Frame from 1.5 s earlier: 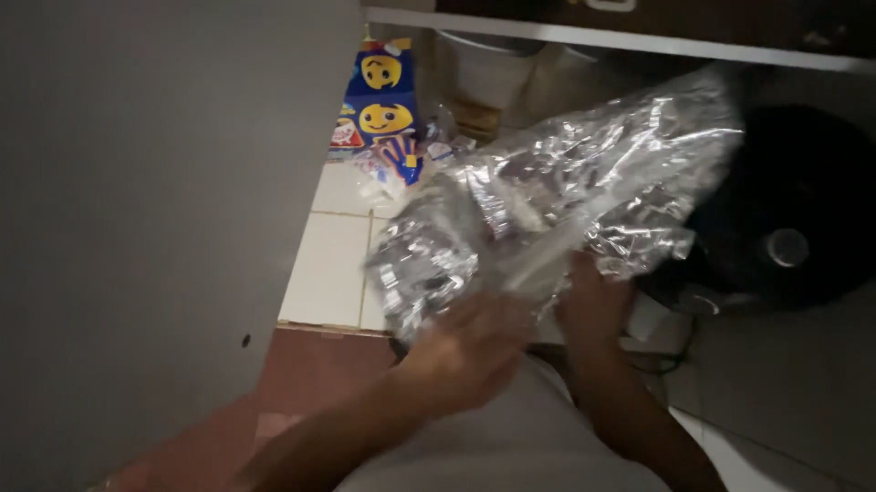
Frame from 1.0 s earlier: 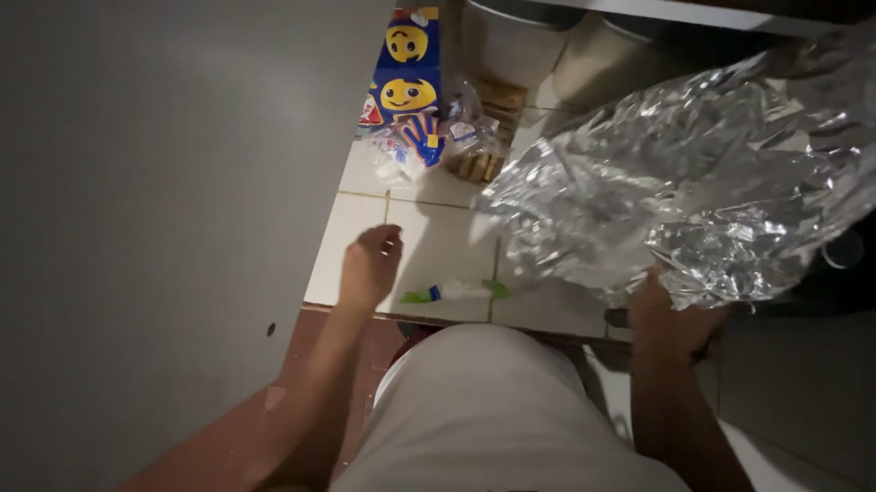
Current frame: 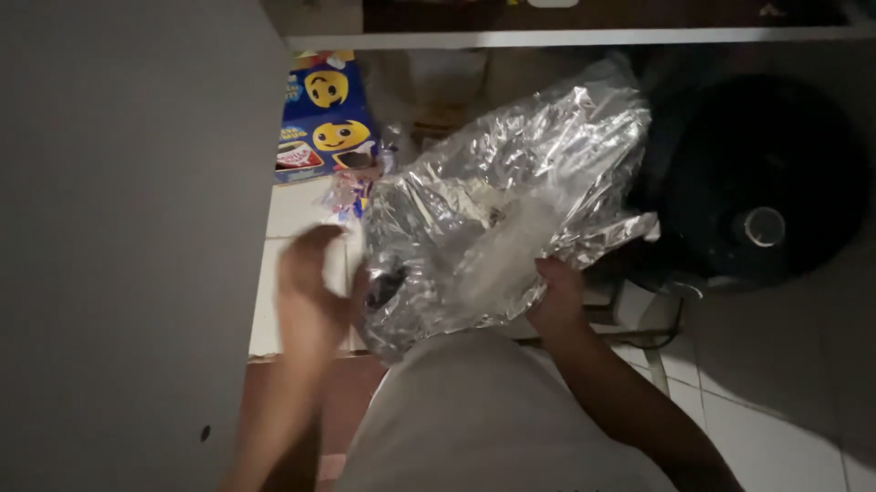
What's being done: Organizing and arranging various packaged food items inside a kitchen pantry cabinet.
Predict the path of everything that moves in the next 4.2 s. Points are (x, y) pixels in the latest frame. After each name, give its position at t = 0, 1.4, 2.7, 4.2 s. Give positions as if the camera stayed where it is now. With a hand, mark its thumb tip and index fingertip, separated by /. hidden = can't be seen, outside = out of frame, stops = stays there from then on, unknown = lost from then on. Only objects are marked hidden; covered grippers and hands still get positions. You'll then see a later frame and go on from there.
crumpled aluminum foil sheet: (500, 205) (410, 234) stops
clear plastic bag: (504, 253) (479, 257) (464, 247) (490, 261)
left hand: (367, 265)/(351, 243) (453, 295)/(446, 255) (431, 291)/(434, 256) (481, 297)/(461, 223)
right hand: (538, 269)/(522, 247) (513, 269)/(516, 241) (519, 247)/(524, 231) (505, 230)/(504, 231)

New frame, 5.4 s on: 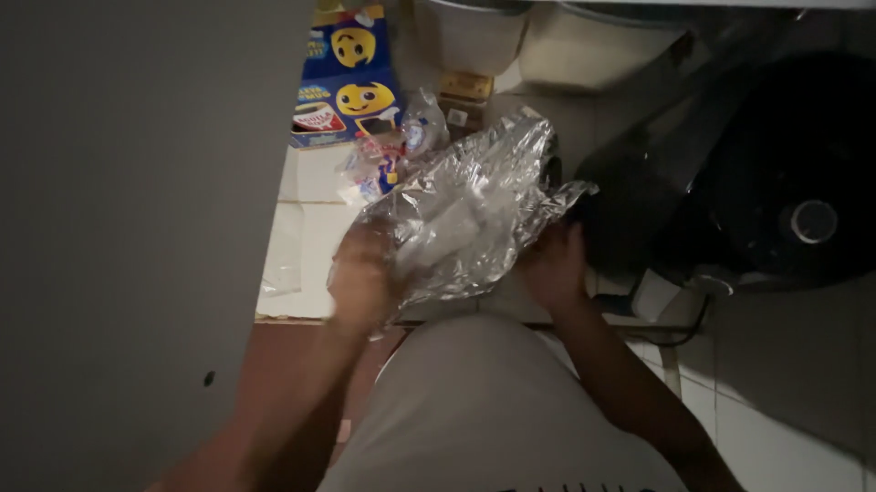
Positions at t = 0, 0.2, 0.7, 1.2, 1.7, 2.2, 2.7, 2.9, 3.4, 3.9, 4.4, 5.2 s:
crumpled aluminum foil sheet: (458, 212) (459, 217) (443, 216) (461, 214) (453, 221) (448, 220) (413, 245) (385, 245) (397, 239) (573, 222) (649, 141) outside
clear plastic bag: (445, 232) (465, 224) (498, 250) (429, 200) (412, 232) (460, 165) (398, 205) hidden hidden hidden hidden hidden
left hand: (420, 264)/(389, 221) (451, 265)/(427, 212) (441, 256)/(410, 201) (426, 250)/(433, 221) (407, 259)/(368, 225) (457, 247)/(454, 220) (385, 314)/(389, 289) (360, 263)/(348, 264) (332, 271)/(350, 262) (504, 201)/(505, 191) (575, 231)/(567, 101) outside
right hand: (541, 221)/(538, 224) (500, 233)/(503, 208) (555, 259)/(556, 255) (443, 275)/(426, 240) (517, 223)/(518, 206) (493, 244)/(500, 219) (448, 302)/(426, 271) (447, 237)/(449, 224) (464, 237)/(459, 219) (607, 288)/(602, 270) (628, 204)/(637, 175) outside

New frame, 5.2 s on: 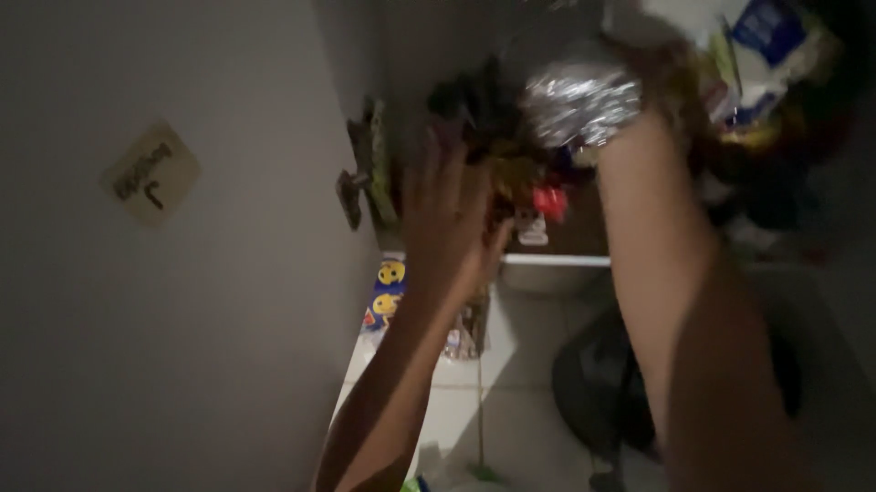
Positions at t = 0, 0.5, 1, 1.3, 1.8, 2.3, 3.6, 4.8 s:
crumpled aluminum foil sheet: (582, 96) (419, 63) (455, 62) (446, 62) (428, 69) (444, 72) stops
small green and white packet: (452, 478) (452, 478) (452, 478) (452, 478) (452, 478) (452, 478) (452, 478) (465, 377)
gold foil packet: (513, 178) (471, 175) (488, 170) (467, 179) (482, 166) (487, 173) (469, 159) (469, 159)
left hand: (504, 217)/(480, 162) (502, 218)/(481, 165) (503, 213)/(477, 166) (502, 216)/(480, 167) (501, 222)/(480, 171) (512, 228)/(477, 177) (470, 353)/(463, 326) (448, 409)/(443, 397)
right hand: (540, 56)/(541, 61) (436, 29)/(451, 46) (476, 16)/outside (452, 50)/(466, 19) (425, 70)/(437, 20) (529, 104)/(547, 92) (650, 260)/(582, 224) (496, 427)/(499, 413)

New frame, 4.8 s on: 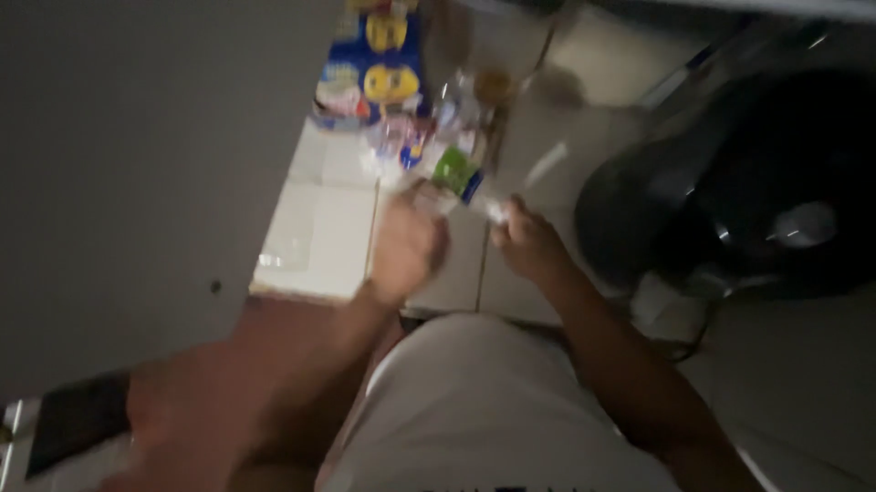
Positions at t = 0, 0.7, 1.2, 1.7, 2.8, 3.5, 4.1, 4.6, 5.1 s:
clear bag of white food with blue and orange print: (418, 137) (418, 137) (418, 137) (418, 137) (501, 146) (657, 187) outside outside outside
left hand: (439, 216)/(433, 202) (505, 123)/(500, 52) (422, 148)/(416, 130) (402, 174)/(378, 146) (451, 157)/(450, 157) (572, 219)/(568, 154) (528, 157)/(529, 93) (471, 131)/(459, 72) (490, 136)/(485, 78)
right hand: (497, 235)/(503, 221) outside unknown

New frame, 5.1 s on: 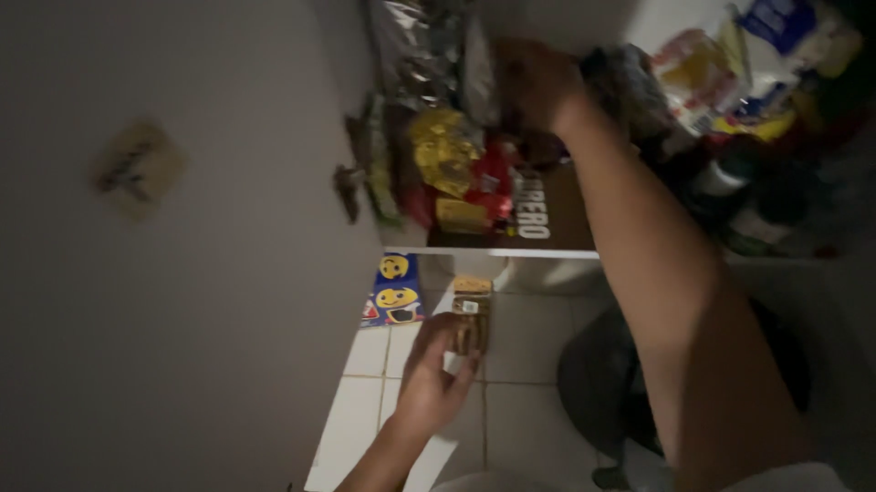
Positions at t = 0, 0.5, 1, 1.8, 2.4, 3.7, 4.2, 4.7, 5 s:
clear bag of white food with blue and orange print: (479, 75) (528, 92) stops
spice jar with green lid: (721, 178) (721, 178) (773, 167) (745, 154) stops
spice jar with green lid: (764, 221) (764, 221) (797, 215) (774, 190) stops
left hand: (473, 355)/(466, 319) (622, 295)/(632, 272) (791, 155)/(824, 127) (625, 267)/(658, 263) (629, 257)/(663, 251) (598, 248)/(629, 242) (596, 244)/(624, 239) stops
right hand: (502, 76)/(495, 46) (833, 200)/(851, 181) (799, 225)/(851, 182) (769, 205)/(748, 190) (737, 163)/(708, 153) (681, 167)/(658, 175) (679, 171)/(659, 154) (628, 194)/(623, 165) (629, 199)/(624, 171)

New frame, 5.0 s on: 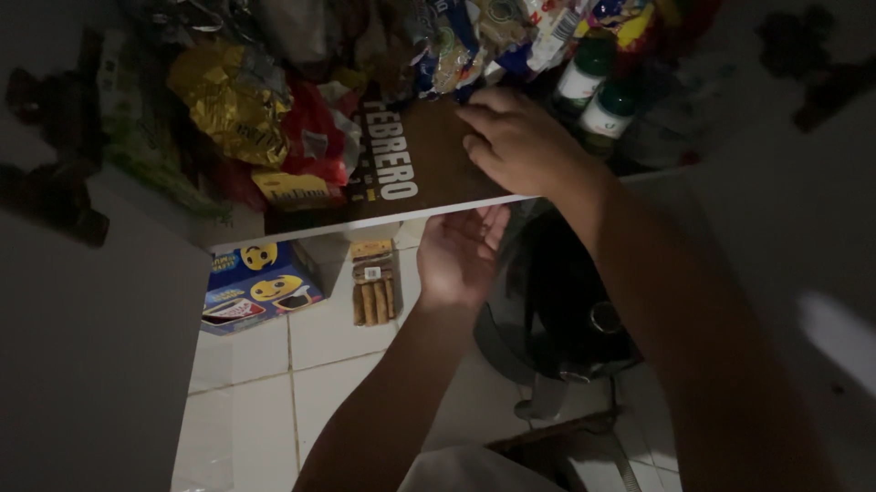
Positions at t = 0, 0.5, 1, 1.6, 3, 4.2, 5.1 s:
left hand: (442, 203)/(472, 192) (441, 202)/(477, 194) (437, 212)/(468, 198) (444, 215)/(476, 204) (417, 227)/(448, 209) (299, 429)/(326, 398) outside
right hand: (470, 143)/(460, 110) (522, 130)/(494, 110) (471, 130)/(455, 106) (505, 223)/(484, 207) (480, 183)/(467, 190) (360, 382)/(357, 400) outside

